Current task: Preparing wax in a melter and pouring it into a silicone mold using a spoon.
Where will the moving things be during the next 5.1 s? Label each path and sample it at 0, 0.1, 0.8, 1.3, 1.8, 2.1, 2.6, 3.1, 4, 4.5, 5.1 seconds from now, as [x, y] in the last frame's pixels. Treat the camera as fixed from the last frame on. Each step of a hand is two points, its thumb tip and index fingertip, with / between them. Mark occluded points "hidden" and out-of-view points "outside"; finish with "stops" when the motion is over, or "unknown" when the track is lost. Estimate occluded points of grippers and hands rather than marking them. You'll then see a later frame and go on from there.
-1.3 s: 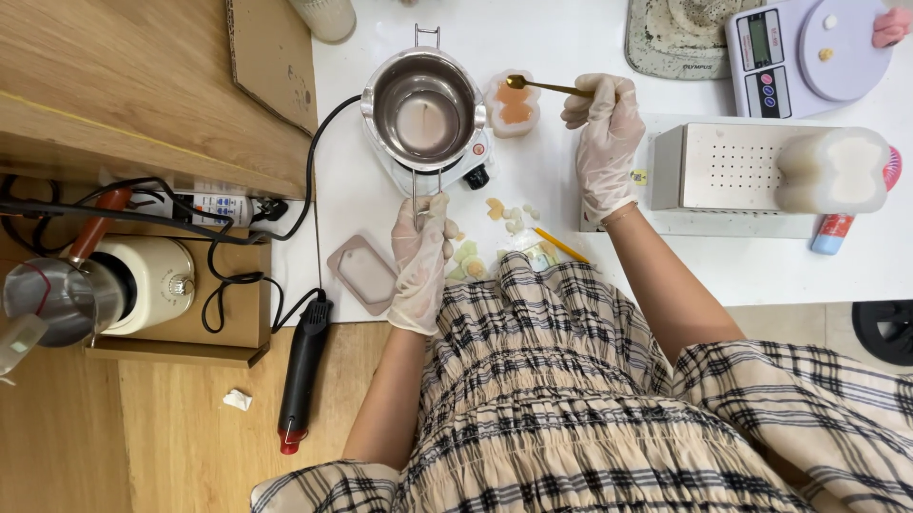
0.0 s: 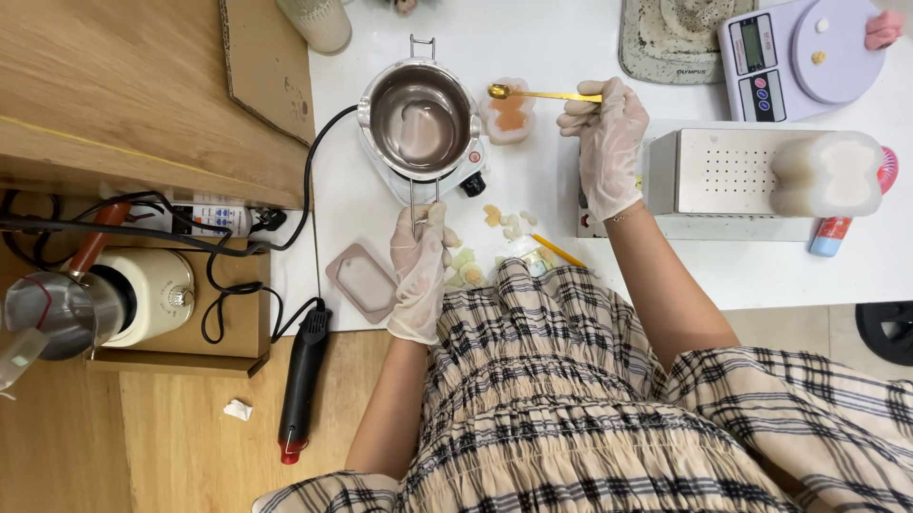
gold spoon: [544, 95] [550, 99] [545, 106] [488, 113] [468, 138] [486, 119] [554, 91] [549, 99] [485, 124] [484, 125] [553, 98]
right hand: [619, 79]/[588, 89] [624, 84]/[594, 95] [575, 107]/[568, 107] [538, 97]/[520, 106] [521, 99]/[503, 120] [554, 87]/[526, 104] [628, 67]/[599, 81] [586, 89]/[577, 95] [524, 98]/[513, 115] [549, 91]/[523, 108] [618, 75]/[592, 90]

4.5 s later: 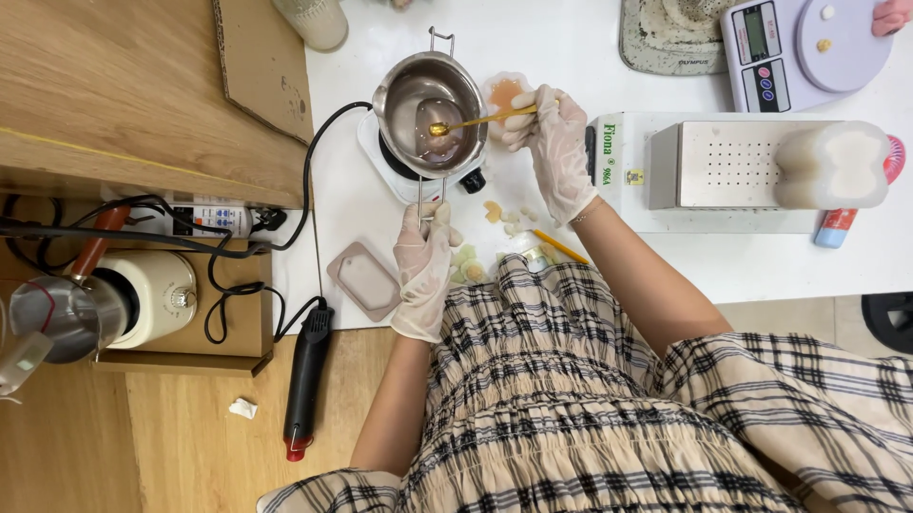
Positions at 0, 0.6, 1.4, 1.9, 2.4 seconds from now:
gold spoon: [484, 120] [554, 91] [507, 84] [483, 125] [503, 100]
right hand: [549, 84]/[523, 103] [619, 67]/[593, 83] [571, 77]/[548, 81] [530, 91]/[514, 108] [572, 67]/[546, 86]

